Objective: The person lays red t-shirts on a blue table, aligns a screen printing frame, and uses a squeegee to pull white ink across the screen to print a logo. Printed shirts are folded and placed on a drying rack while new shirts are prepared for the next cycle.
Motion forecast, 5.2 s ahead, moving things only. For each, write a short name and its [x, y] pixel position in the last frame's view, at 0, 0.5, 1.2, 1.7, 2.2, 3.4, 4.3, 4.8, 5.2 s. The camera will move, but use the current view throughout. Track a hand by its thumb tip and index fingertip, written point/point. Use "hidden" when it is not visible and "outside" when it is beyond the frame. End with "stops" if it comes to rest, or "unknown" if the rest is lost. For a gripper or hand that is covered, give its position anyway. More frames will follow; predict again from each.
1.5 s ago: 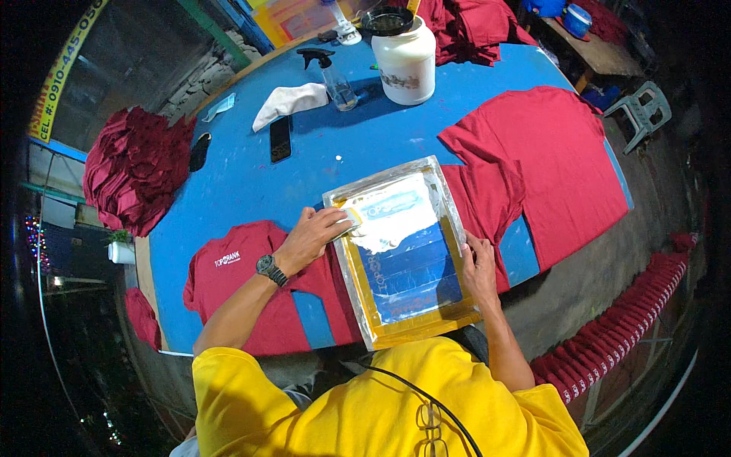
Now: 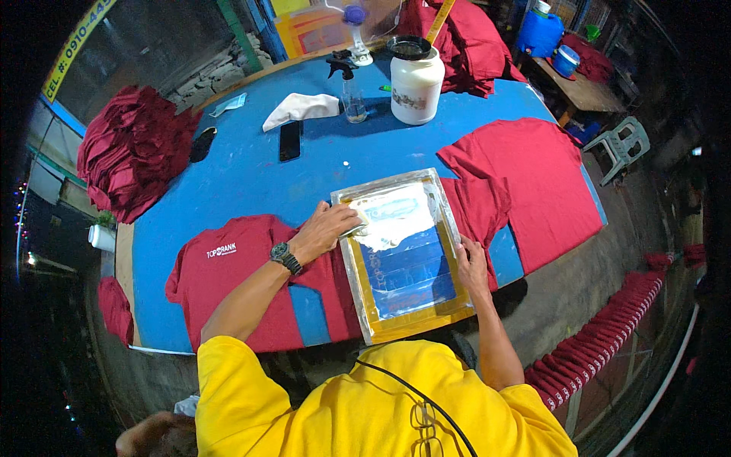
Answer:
screen printing frame: [402, 255] [404, 255] [419, 253] [551, 251] [553, 215] [531, 183] stops
small squeegee: [353, 223] [336, 222] [351, 217] [515, 211] [512, 185] [493, 159] [533, 157] [534, 156] [541, 157]
left hand: [337, 233]/[360, 221] [339, 232]/[336, 216] [344, 228]/[347, 212] [512, 217]/[505, 204] [513, 189]/[504, 180] [497, 163]/[486, 156] [528, 165]/[532, 149] [526, 164]/[537, 149] [530, 160]/[548, 149]
right hand: [460, 246]/[460, 235] [460, 242]/[461, 238] [477, 235]/[474, 229] [588, 251]/[582, 244] [584, 207]/[577, 204] [558, 174]/[553, 172] stops

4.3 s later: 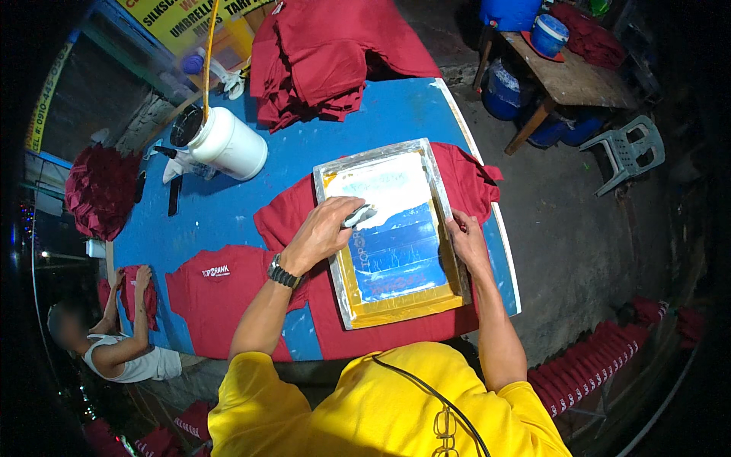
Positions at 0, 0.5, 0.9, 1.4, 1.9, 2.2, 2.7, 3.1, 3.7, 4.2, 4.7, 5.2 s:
small squeegee: [359, 215] [369, 209] [399, 203] [390, 211] [342, 201] [388, 185] [403, 174] [402, 174] [332, 191] [389, 189] [381, 181] [365, 184]
left hand: [345, 227]/[360, 202] [351, 223]/[375, 198] [379, 206]/[416, 190] [373, 219]/[404, 210] [316, 208]/[348, 200] [359, 201]/[395, 180] [375, 195]/[409, 177] [379, 186]/[411, 177] [306, 210]/[335, 196] [359, 208]/[393, 196] [352, 201]/[387, 182] [336, 202]/[368, 188]

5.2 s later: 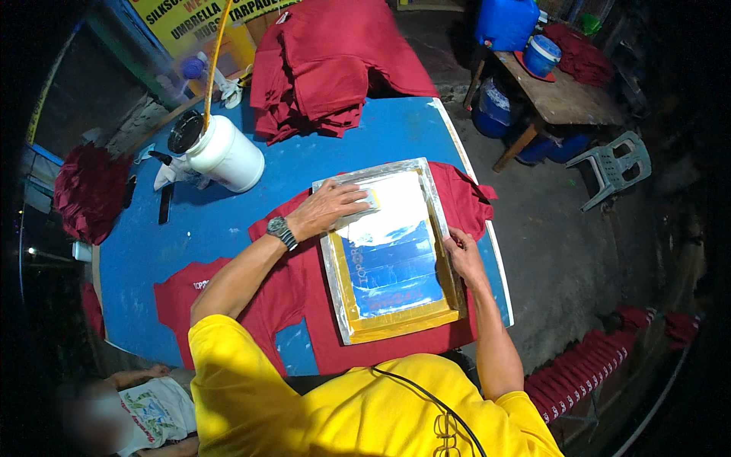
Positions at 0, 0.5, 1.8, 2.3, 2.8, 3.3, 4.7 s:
small squeegee: [367, 201] [340, 210] [327, 215] stops
left hand: [336, 218]/[369, 205] [316, 226]/[346, 213] [374, 334]/[370, 323] [485, 284]/[482, 272] [510, 207]/[500, 195] [323, 61]/[301, 64] [327, 39]/[325, 38]
right hand: [444, 238]/[445, 228] [449, 234]/[448, 225] [515, 265]/[513, 257] [516, 347]/[516, 358] [554, 290]/[555, 296] [541, 227]/[541, 230] [478, 123]/[474, 122]

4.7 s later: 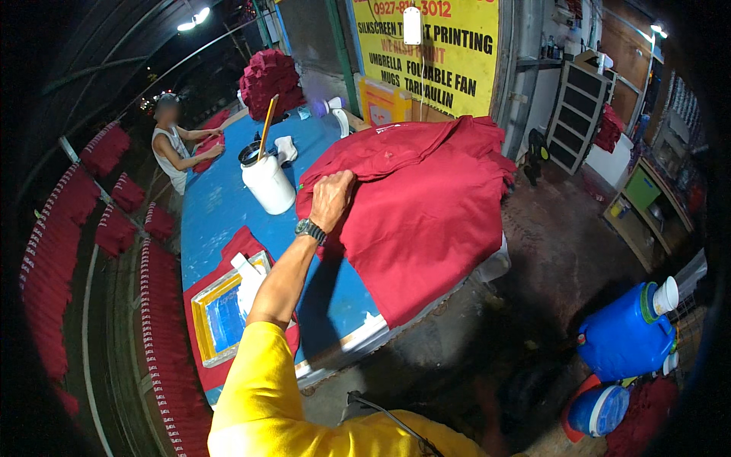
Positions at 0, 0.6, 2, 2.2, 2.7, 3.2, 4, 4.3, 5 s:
red t-shirt: [383, 151] [385, 151] [415, 427] [355, 449] [232, 449] [169, 398] [146, 291] [146, 256] [156, 231]
left hand: [351, 184]/[348, 182] [344, 179]/[341, 173] [408, 435]/[423, 430] [336, 454]/[358, 445] [193, 442]/[205, 439] [142, 384]/[147, 381] [123, 268]/[128, 272] [123, 233]/[129, 234] [140, 205]/[144, 206]
right hand: [471, 380]/[477, 375] [455, 410]/[462, 400] [439, 406]/[432, 389] [374, 444]/[364, 427] [235, 446]/[235, 439] [174, 390]/[175, 389] [165, 300]/[170, 278] [164, 264]/[165, 259] [180, 264]/[183, 260]

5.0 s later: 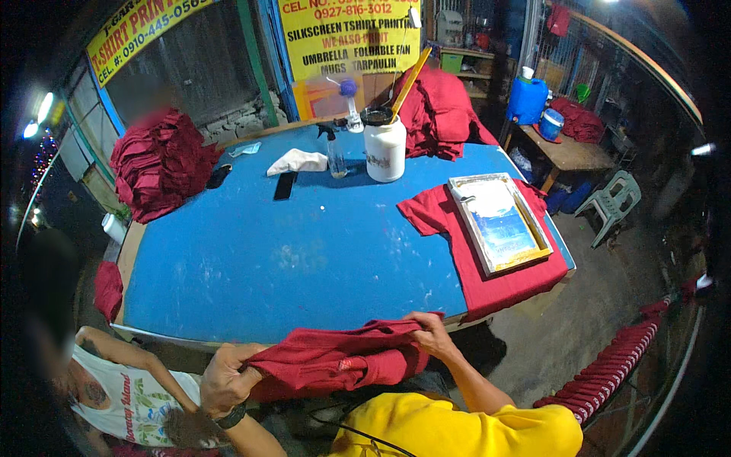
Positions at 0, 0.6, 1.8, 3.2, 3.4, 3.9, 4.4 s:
red t-shirt: [340, 360] [334, 369] [331, 316] [321, 315] [321, 315] [321, 315] [330, 325]
left hand: [267, 366]/[279, 354] [244, 359]/[254, 349] [278, 287]/[273, 291] [282, 288]/[278, 289] [282, 288]/[278, 290] [284, 284]/[281, 287] [278, 309]/[280, 304]
right hand: [408, 332]/[399, 326] [444, 330]/[443, 325] [429, 140]/[431, 117] [428, 156]/[430, 140] [429, 157]/[431, 142] [444, 157]/[447, 145] [359, 334]/[363, 288]

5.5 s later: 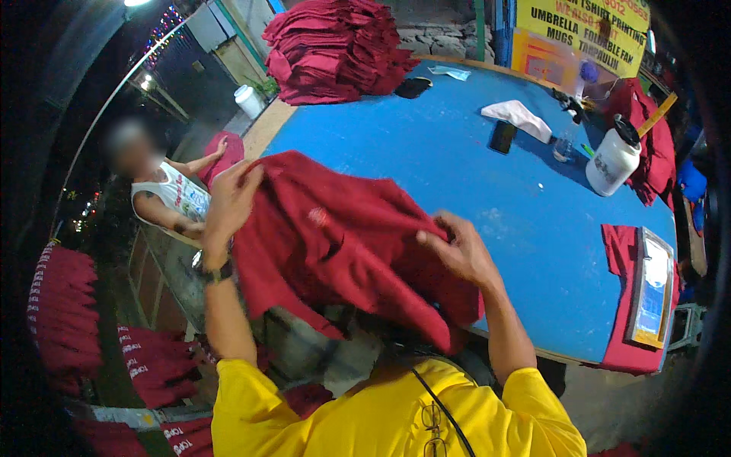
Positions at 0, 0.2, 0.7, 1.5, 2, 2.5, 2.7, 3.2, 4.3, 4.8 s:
red t-shirt: [337, 251] [347, 228] [365, 226] stops
red t-shirt: hidden hidden [381, 229] [421, 328] [521, 377] [587, 287] [559, 265] [539, 262] [545, 277] [550, 270]
left hand: [256, 173]/[257, 169] [316, 168]/[313, 170] [330, 189]/[330, 179] [347, 288]/[346, 276] [449, 350]/[477, 335] [526, 194]/[525, 186] [533, 171]/[527, 171] [520, 185]/[516, 182] [458, 297]/[447, 297] [509, 276]/[506, 263]
right hand: [423, 238]/[431, 230] [405, 214]/[414, 194] [342, 243]/[359, 226] [482, 343]/[479, 337] [579, 382]/[582, 371] [668, 258]/[673, 253] [621, 214]/[625, 212] [596, 217]/[600, 218] [580, 345]/[578, 358] [561, 295]/[569, 282]

